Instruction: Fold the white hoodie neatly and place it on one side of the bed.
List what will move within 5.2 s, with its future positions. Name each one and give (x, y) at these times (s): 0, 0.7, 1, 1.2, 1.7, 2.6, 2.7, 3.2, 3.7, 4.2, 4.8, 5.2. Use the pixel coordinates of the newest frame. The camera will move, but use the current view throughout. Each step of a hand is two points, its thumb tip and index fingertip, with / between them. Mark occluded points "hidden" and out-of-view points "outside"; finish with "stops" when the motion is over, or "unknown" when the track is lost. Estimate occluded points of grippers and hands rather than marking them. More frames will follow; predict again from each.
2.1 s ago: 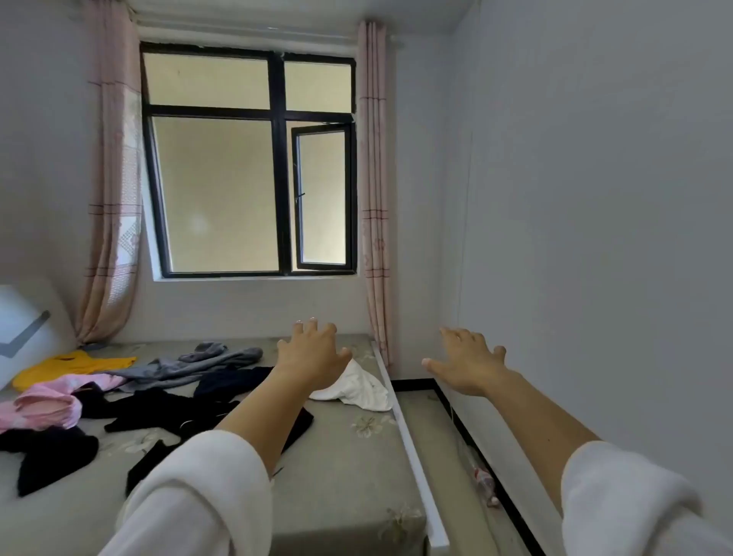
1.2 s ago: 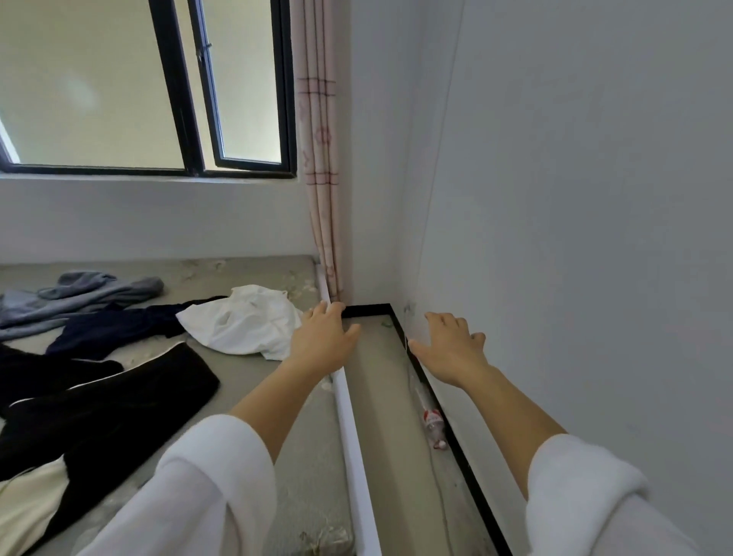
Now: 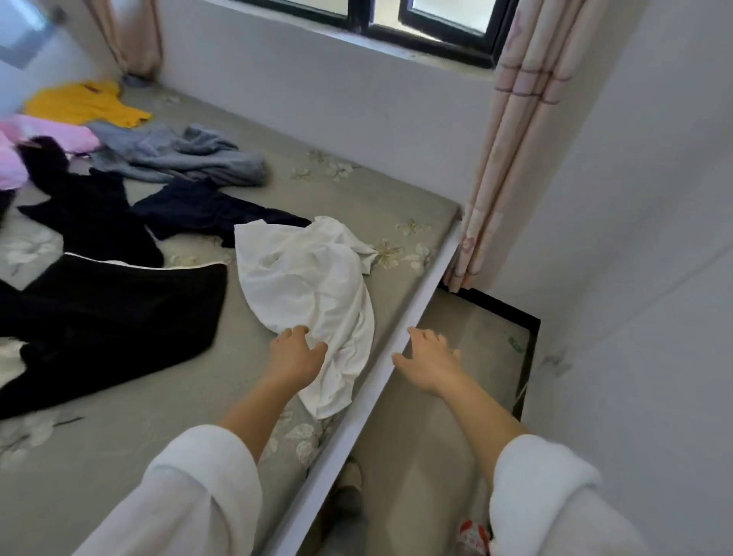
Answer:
white sweatshirt: (312, 292) (312, 292) (312, 292) (320, 289) (321, 300) (333, 295) (334, 292) (336, 294) (361, 251) (305, 120) (263, 163) (239, 186)
left hand: (322, 340)/(304, 327) (316, 289)/(296, 285) (300, 266)/(291, 253) (296, 270)/(300, 272) (306, 283)/(287, 284) (298, 267)/(301, 264) (313, 263)/(315, 248) (288, 268)/(294, 251) (324, 247)/(321, 247) (169, 21)/(169, 23) (142, 92)/(122, 81) (4, 107)/(21, 133)
right hand: (393, 349)/(410, 324) (358, 269)/(360, 260) (339, 249)/(337, 233) (336, 259)/(339, 260) (312, 249)/(312, 250) (360, 273)/(352, 276) (347, 262)/(340, 266) (335, 240)/(339, 235) (361, 153)/(352, 152) outside/(363, 34) (320, 49)/(337, 40) (284, 51)/(281, 67)

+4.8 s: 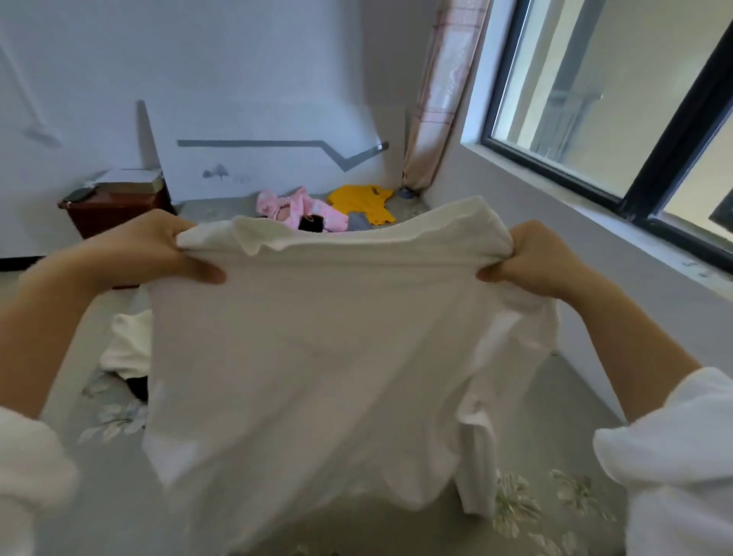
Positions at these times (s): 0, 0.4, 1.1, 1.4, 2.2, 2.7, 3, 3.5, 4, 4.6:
white sweatshirt: (332, 367) (326, 354) (318, 384) (326, 442) (335, 461) (335, 454) (345, 460) (357, 450) (342, 451) (339, 456)
left hand: (228, 281)/(222, 267) (179, 247)/(182, 263) (185, 447)/(192, 429) outside outside (404, 520)/(392, 488) (443, 522)/(424, 488) (468, 548)/(458, 494) outside/(467, 536) (325, 457)/(325, 457)
right hand: (480, 273)/(505, 274) (455, 250)/(444, 262) (450, 385)/(442, 374) (441, 500)/(441, 500) outside (483, 490)/(487, 500) (473, 449)/(481, 454) (537, 467)/(522, 446) (382, 481)/(369, 447) (400, 501)/(387, 451)

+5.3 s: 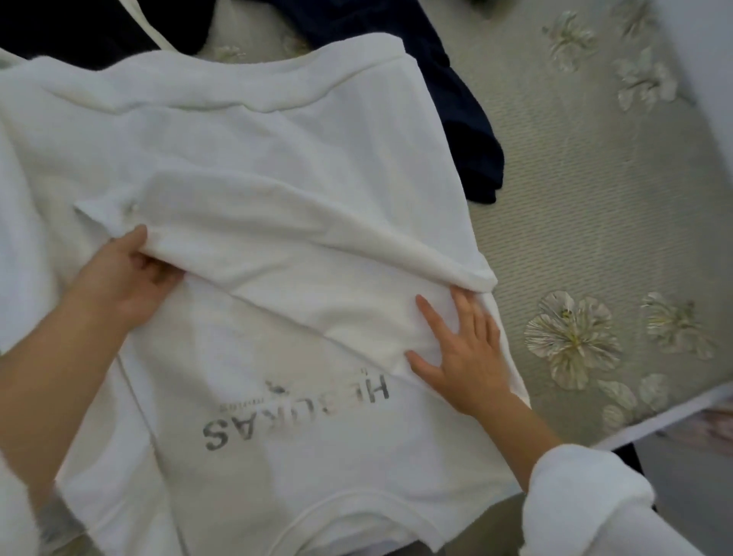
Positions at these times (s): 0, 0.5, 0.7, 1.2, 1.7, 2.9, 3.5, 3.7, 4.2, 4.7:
white sweatshirt: (275, 292) (274, 290) (273, 298) (268, 280) (193, 294) (105, 351) (162, 361) (273, 320) (279, 308) (278, 286)
left hand: (151, 226)/(160, 216) (125, 219)/(130, 209) (152, 236)/(129, 203) (29, 216)/outside outside outside (127, 461)/(122, 425) (249, 464)/(247, 398) (262, 444)/(210, 400) (254, 329)/(197, 312)
right hand: (409, 351)/(421, 297) (406, 317)/(422, 273) (391, 323)/(408, 276) (224, 313)/(222, 261) (225, 315)/(224, 261) outside (216, 139)/(217, 118) (326, 223)/(328, 231) (387, 172)/(381, 161) (392, 157)/(407, 135)

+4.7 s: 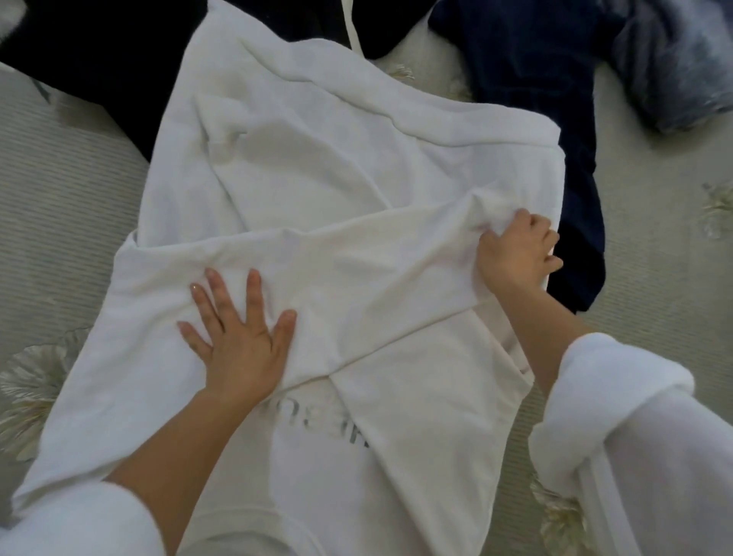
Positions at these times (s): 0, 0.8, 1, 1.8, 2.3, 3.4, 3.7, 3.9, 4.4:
white sweatshirt: (332, 287) (335, 286) (336, 300) (316, 344) (316, 344) (321, 445) (339, 363) (344, 358) (344, 358)
left hand: (289, 311)/(252, 269) (346, 345)/(336, 293) (259, 335)/(232, 288) outside/(190, 500) (160, 498)/(184, 463) (147, 366)/(160, 352) (244, 200)/(251, 169) (266, 269)/(265, 221) (233, 366)/(230, 312)
right hand: (495, 229)/(520, 216) (417, 285)/(418, 245) (482, 280)/(498, 243) outside outside/(413, 492) (505, 423)/(517, 431) (513, 272)/(522, 262) (465, 324)/(493, 286) (403, 376)/(425, 336)

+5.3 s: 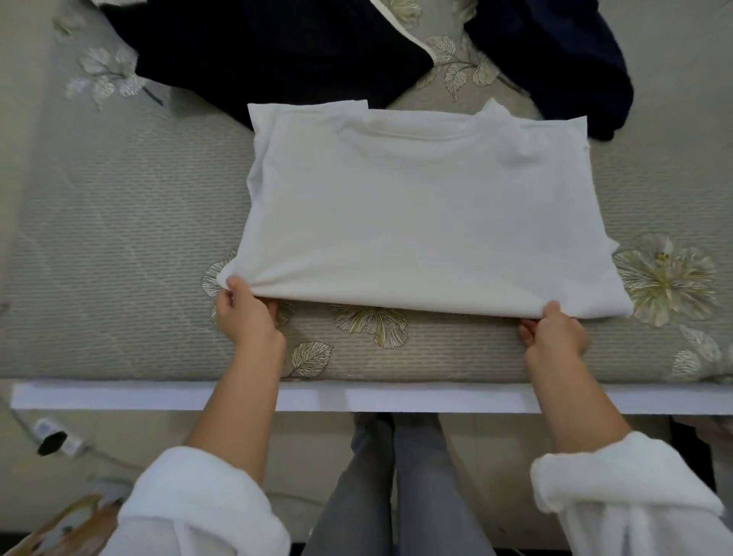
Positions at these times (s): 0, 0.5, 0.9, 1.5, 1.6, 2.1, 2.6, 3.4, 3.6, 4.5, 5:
white sweatshirt: (424, 212) (413, 221) (413, 219) (338, 199) (325, 209) (328, 214) (338, 220) (359, 291) (351, 283) (358, 287) (361, 284)
left hand: (236, 279)/(248, 276) (401, 282)/(378, 243) (474, 273)/(461, 233) (245, 180)/(296, 185) (229, 195)/(281, 205) (258, 235)/(256, 210) (254, 281)/(260, 251) (227, 244)/(218, 249) (210, 243)/(221, 258) (274, 258)/(249, 235) (257, 291)/(245, 289)
right hand: (547, 303)/(544, 303) (571, 298)/(572, 305) (590, 255)/(583, 243) (290, 216)/(285, 181) (251, 250)/(250, 247) (301, 246)/(306, 195) (377, 246)/(403, 236) (395, 192)/(396, 177) (408, 132)/(418, 152) (349, 242)/(345, 204) (414, 232)/(437, 232)

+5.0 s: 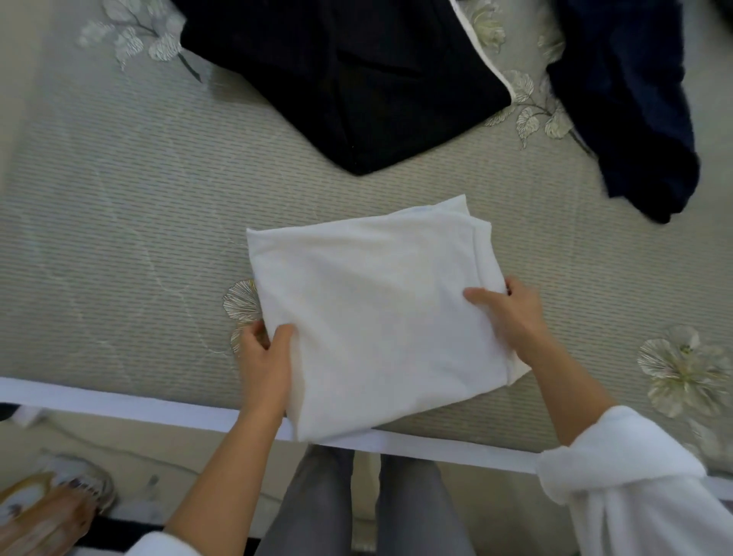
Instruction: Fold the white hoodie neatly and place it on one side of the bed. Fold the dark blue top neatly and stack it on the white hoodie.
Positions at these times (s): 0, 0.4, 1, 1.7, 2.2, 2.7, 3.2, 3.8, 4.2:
white sweatshirt: (384, 315) (413, 329) outside outside outside outside stops
dark blue top: (628, 103) (628, 103) (628, 103) (628, 103) (628, 103) (628, 103) (628, 103) outside (671, 59)
left hand: (289, 326)/(271, 317) (322, 313)/(318, 290) outside outside outside (695, 294)/(689, 250) (499, 195)/(492, 157) (572, 100)/(574, 97) (541, 188)/(539, 195)
right hand: (464, 289)/(483, 288) (513, 338)/(528, 326) outside outside outside outside (591, 226)/(607, 202) (653, 130)/(640, 151) (610, 233)/(630, 249)

